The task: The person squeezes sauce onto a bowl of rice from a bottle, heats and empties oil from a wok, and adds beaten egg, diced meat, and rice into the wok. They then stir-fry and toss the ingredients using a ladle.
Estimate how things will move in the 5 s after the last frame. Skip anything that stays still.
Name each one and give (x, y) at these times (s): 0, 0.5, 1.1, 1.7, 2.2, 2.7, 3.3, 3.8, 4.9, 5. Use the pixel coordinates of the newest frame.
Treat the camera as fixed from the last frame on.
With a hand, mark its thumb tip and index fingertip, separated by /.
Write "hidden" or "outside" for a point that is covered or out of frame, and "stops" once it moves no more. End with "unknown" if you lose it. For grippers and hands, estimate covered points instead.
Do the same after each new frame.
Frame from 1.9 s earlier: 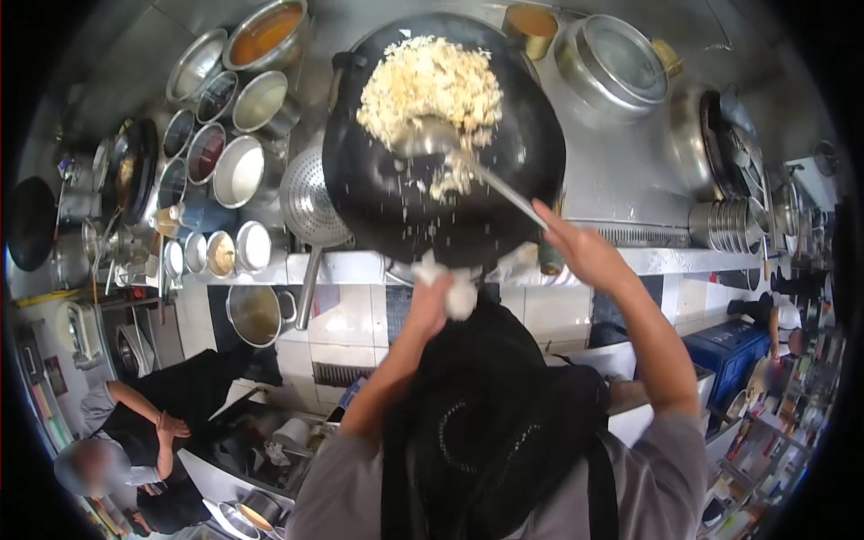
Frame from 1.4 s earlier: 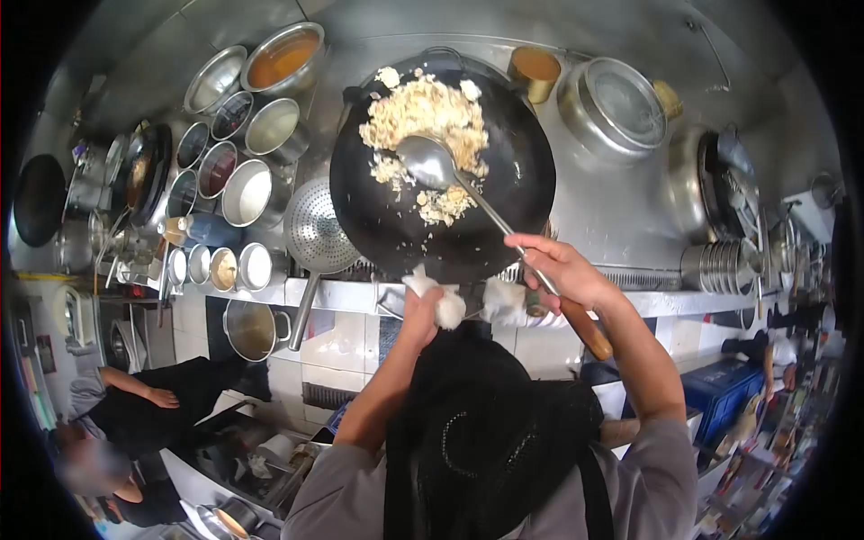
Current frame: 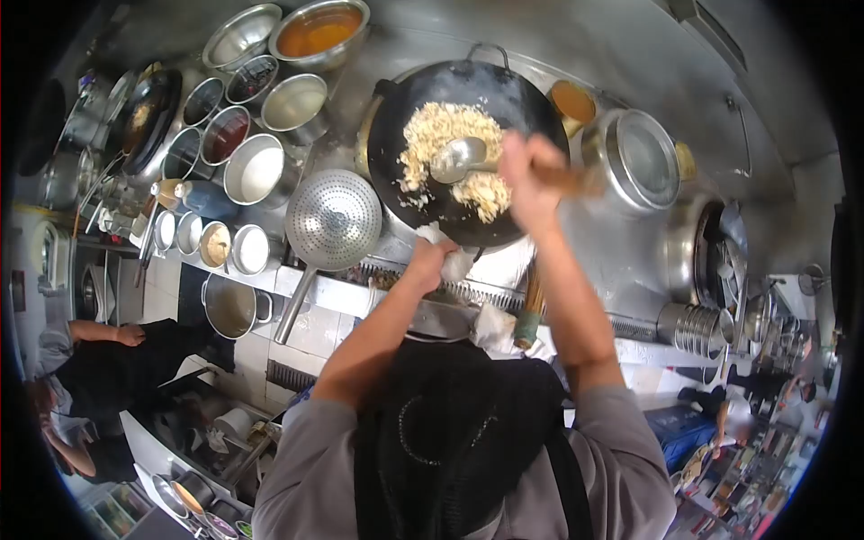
black wok: (467, 154) (464, 151) (457, 150) (455, 152) (456, 147) (452, 148) (446, 197) (454, 200) (458, 149) (457, 148)
metal ladle with wooden handle: (510, 167) (521, 155) (480, 80) (444, 205) (556, 155) (491, 102) (529, 214) (610, 268) (522, 153) (533, 146)
white cloth: (447, 252) (447, 257) (432, 250) (427, 252) (427, 251) (426, 252) (422, 297) (436, 306) (437, 256) (435, 255)
left hand: (455, 246)/(448, 228) (449, 251)/(445, 236) (432, 244)/(428, 227) (432, 244)/(431, 227) (431, 245)/(430, 226) (431, 247)/(430, 227) (422, 285)/(419, 269) (432, 293)/(424, 275) (439, 246)/(434, 227) (437, 250)/(434, 229)
right hand: (503, 143)/(511, 172) (592, 129)/(579, 153) (515, 30)/(513, 65) (418, 166)/(442, 200) (603, 107)/(596, 137) (515, 62)/(512, 86) (524, 143)/(532, 188) (678, 237)/(655, 271) (573, 135)/(560, 162) (580, 110)/(572, 136)

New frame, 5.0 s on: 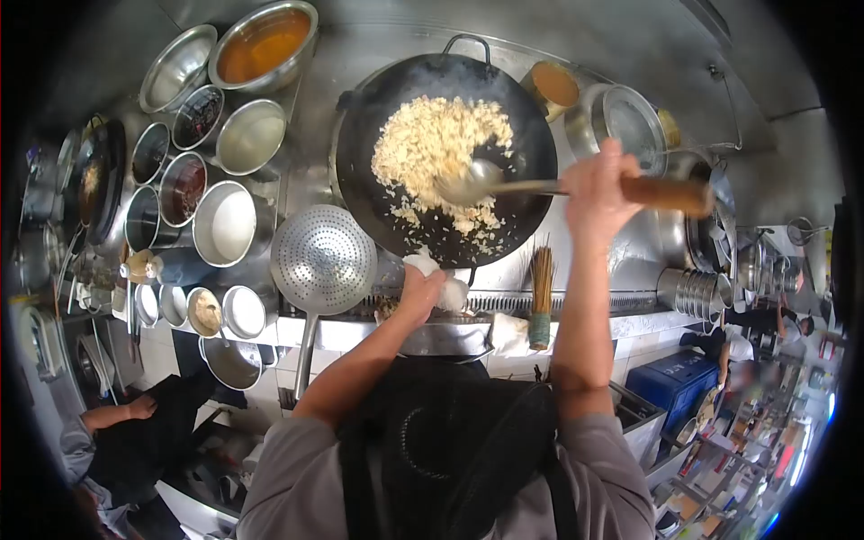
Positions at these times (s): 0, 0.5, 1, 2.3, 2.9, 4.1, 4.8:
black wok: (445, 161) (443, 161) (454, 197) (449, 169) (447, 163) stops
metal ladle with wooden handle: (559, 188) (534, 137) (527, 249) (559, 238) (570, 161) (569, 234) (575, 160)
white cloth: (441, 282) (437, 278) (448, 311) (443, 288) (438, 283) stops
left hand: (443, 277)/(434, 253) (439, 271)/(425, 251) (447, 295)/(435, 274) (445, 279)/(429, 256) (439, 277)/(426, 252) stops
right hand: (612, 144)/(602, 174) (579, 70)/(579, 119) (513, 147)/(535, 181) (605, 203)/(597, 238) (619, 89)/(618, 129) (611, 193)/(603, 222) (642, 85)/(637, 124)

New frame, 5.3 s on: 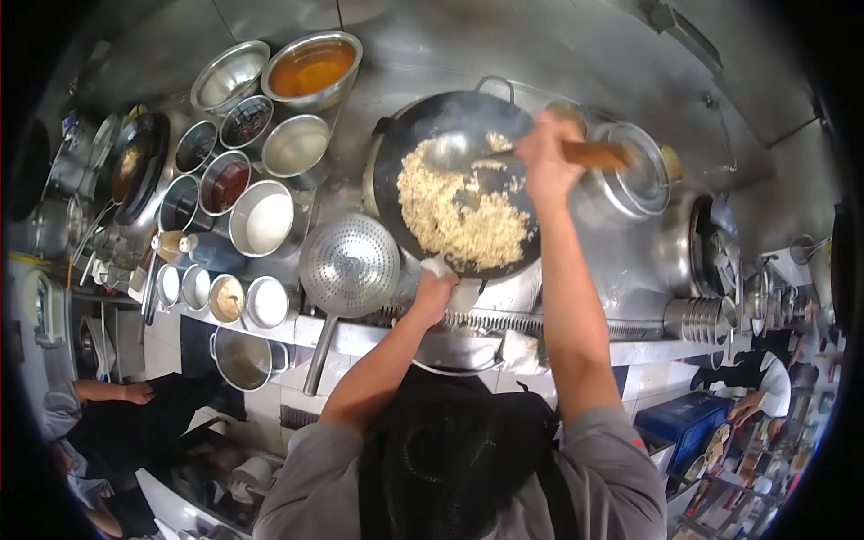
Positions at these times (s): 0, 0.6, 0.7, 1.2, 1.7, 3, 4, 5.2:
black wok: (467, 185) (548, 309) (625, 400) (556, 290) (487, 183) (473, 183) (473, 162) (547, 325)
metal ladle with wooden handle: (520, 154) (580, 306) (620, 364) (660, 301) (537, 253) (474, 249) (596, 174) (590, 336)
white cloth: (451, 282) (471, 349) (487, 403) (480, 311) (467, 299) (435, 271) (455, 292) (483, 332)
left hand: (455, 275)/(449, 258) (468, 341)/(466, 326) (486, 376)/(482, 356) (477, 301)/(473, 290) (467, 286)/(453, 264) (465, 288)/(462, 268) (455, 283)/(444, 262) (481, 326)/(476, 309)
right hand: (544, 110)/(543, 138) (587, 283)/(581, 303) (620, 357)/(612, 369) (710, 255)/(684, 287) (566, 248)/(559, 267) (438, 282)/(480, 287) (644, 127)/(639, 157) (592, 308)/(600, 332)

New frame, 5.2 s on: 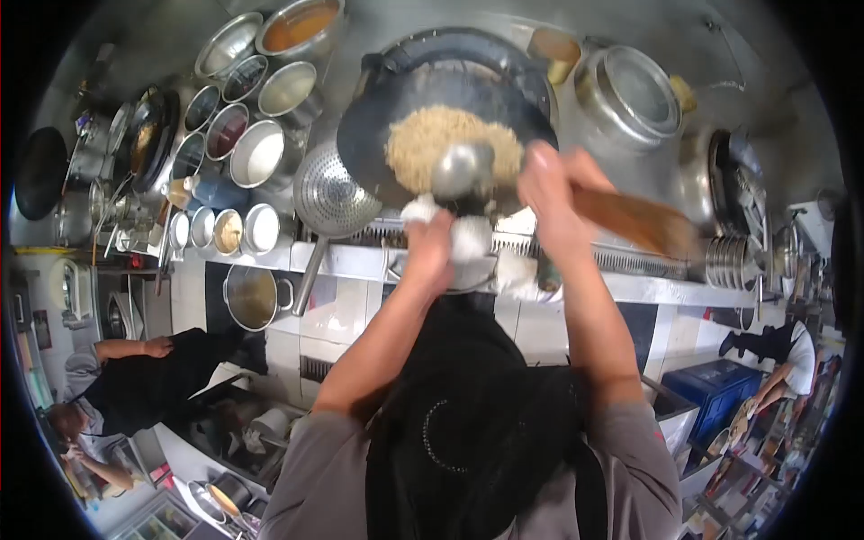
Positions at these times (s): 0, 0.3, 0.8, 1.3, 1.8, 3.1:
black wok: (447, 144) (532, 194) (494, 147) (444, 86) (420, 65) (397, 83)
metal ladle with wooden handle: (540, 192) (548, 253) (527, 169) (503, 122) (525, 107) (441, 46)
white cloth: (455, 231) (457, 267) (472, 231) (451, 201) (448, 201) (359, 257)
left hand: (450, 222)/(448, 208) (453, 247)/(460, 243) (465, 232)/(465, 223) (451, 191)/(439, 176) (449, 194)/(438, 177) (356, 253)/(345, 234)
right hand: (535, 154)/(554, 187) (541, 258)/(557, 284) (521, 142)/(532, 166) (488, 86)/(508, 114) (557, 75)/(567, 104) (405, 17)/(438, 40)

